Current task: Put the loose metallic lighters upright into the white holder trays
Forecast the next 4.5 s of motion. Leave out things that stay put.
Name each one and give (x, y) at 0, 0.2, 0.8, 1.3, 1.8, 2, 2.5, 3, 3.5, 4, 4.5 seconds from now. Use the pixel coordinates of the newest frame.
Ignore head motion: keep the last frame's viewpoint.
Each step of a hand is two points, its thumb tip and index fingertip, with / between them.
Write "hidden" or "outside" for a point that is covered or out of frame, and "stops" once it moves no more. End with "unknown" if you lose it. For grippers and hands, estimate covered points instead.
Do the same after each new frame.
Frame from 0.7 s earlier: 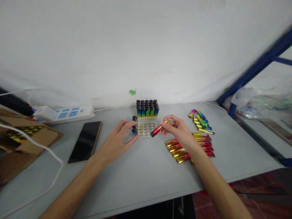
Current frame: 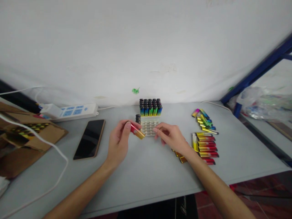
red and gold lighter: (137, 131) (131, 135) (138, 134) (135, 140) (134, 138) (133, 137) (134, 137) (115, 113) (145, 113) (141, 119) (143, 119)
left hand: (132, 123)/(136, 125) (129, 122)/(133, 127) (144, 132)/(143, 141) (145, 136)/(136, 145) (143, 134)/(132, 144) (141, 134)/(132, 144) (143, 133)/(135, 142) (123, 111)/(124, 116) (151, 113)/(150, 113) (145, 122)/(146, 123) (145, 122)/(144, 124)
right hand: (154, 130)/(154, 134) (155, 130)/(155, 125) (150, 138)/(151, 122) (148, 138)/(149, 122) (149, 138)/(150, 123) (148, 138)/(150, 123) (149, 138)/(150, 122) (149, 139)/(150, 121) (150, 140)/(151, 121) (150, 141)/(151, 121) (152, 137)/(152, 118)

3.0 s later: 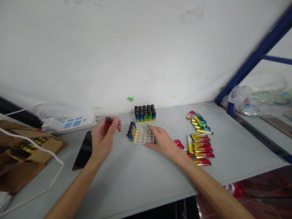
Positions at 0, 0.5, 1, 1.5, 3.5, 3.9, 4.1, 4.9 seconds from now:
red and gold lighter: (108, 122) (138, 120) (136, 126) stops
magenta and gold lighter: (190, 114) (190, 114) (190, 114) (190, 114) (172, 117) (165, 118) (151, 118) (140, 143)
left hand: (116, 120)/(119, 124) (145, 119)/(144, 119) (141, 128)/(142, 129) (141, 128)/(140, 130) (132, 131)/(137, 126) (132, 130)/(135, 125) (122, 129)/(127, 123) (144, 141)/(146, 146)
right hand: (146, 145)/(146, 127) (147, 146)/(147, 127) (147, 146)/(146, 126) (148, 143)/(147, 124) (175, 117)/(173, 117) (166, 120)/(166, 119) (153, 118)/(152, 118) (143, 141)/(140, 134)

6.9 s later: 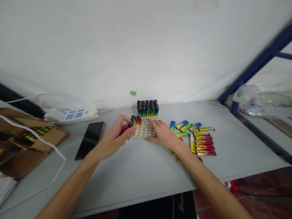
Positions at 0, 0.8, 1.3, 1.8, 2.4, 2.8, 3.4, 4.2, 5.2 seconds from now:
magenta and gold lighter: (126, 128) (137, 122) (136, 122) (139, 122) stops
red and gold lighter: hidden hidden hidden hidden hidden hidden hidden (133, 126) (135, 137)
left hand: (136, 127)/(131, 127) (144, 123)/(142, 122) (144, 124)/(142, 122) (166, 148)/(168, 150) (187, 162)/(189, 147) (172, 146)/(175, 139) (176, 149)/(175, 144) (138, 127)/(139, 129) (139, 129)/(137, 141)
right hand: (146, 139)/(146, 120) (146, 138)/(146, 121) (145, 139)/(146, 121) (170, 100)/(161, 107) (192, 126)/(191, 121) (189, 130)/(185, 124) (185, 107)/(178, 107) (145, 137)/(145, 121) (146, 138)/(145, 122)

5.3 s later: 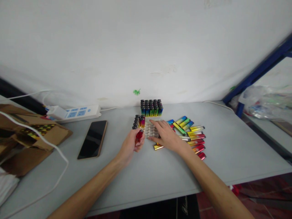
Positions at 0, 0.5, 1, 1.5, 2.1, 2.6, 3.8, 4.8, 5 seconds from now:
red and gold lighter: (139, 137) (134, 124) (138, 123) (140, 123) stops
blue and gold lighter: (169, 123) (169, 123) (169, 123) (169, 123) (169, 123) (166, 121) (148, 132) (139, 132) (138, 133)
left hand: (143, 128)/(141, 141) (134, 121)/(135, 121) (148, 123)/(147, 121) (144, 125)/(144, 125) (144, 123)/(147, 117) (141, 122)/(141, 112) (154, 136)/(155, 131) (146, 131)/(141, 139) (146, 131)/(141, 139)
right hand: (149, 138)/(149, 121) (149, 138)/(149, 121) (148, 137)/(149, 120) (148, 137)/(149, 120) (151, 131)/(151, 120) (170, 123)/(169, 121) (160, 122)/(158, 122) (152, 135)/(151, 124) (152, 135)/(151, 124)

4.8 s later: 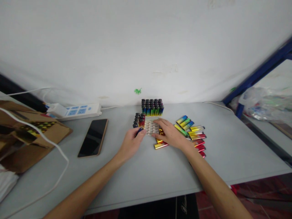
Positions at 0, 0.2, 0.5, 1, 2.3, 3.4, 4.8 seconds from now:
blue and gold lighter: (139, 131) (139, 132) (139, 128) (132, 121) (141, 124) (141, 123) hidden
blue and gold lighter: (182, 119) (182, 119) (182, 119) (182, 119) (182, 119) (172, 116) (138, 126)
left hand: (146, 130)/(141, 138) (147, 130)/(142, 138) (147, 126)/(143, 132) (135, 116)/(137, 114) (143, 126)/(144, 123) (142, 132)/(145, 136) (146, 125)/(144, 133)
right hand: (152, 135)/(152, 123) (152, 135)/(152, 123) (152, 135)/(152, 124) (152, 135)/(152, 124) (153, 135)/(152, 120) (167, 122)/(175, 104) (153, 135)/(153, 119)

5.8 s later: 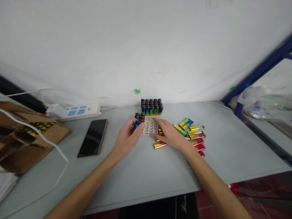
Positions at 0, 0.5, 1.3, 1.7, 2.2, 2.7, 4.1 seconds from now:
blue and gold lighter: (136, 125) (132, 124) (141, 126) (140, 127) (143, 124) (143, 124) hidden
green and gold lighter: (180, 130) (180, 130) (180, 130) (180, 130) (180, 130) (180, 125) (141, 132)
left hand: (144, 124)/(139, 128) (127, 113)/(134, 123) (142, 126)/(144, 123) (141, 126)/(141, 124) (142, 128)/(145, 120) (147, 138)/(149, 140) (139, 120)/(141, 124)
right hand: (152, 135)/(152, 119) (152, 136)/(152, 119) (152, 136)/(151, 120) (152, 136)/(152, 120) (153, 133)/(152, 119) (175, 127)/(176, 125) (157, 128)/(158, 129)

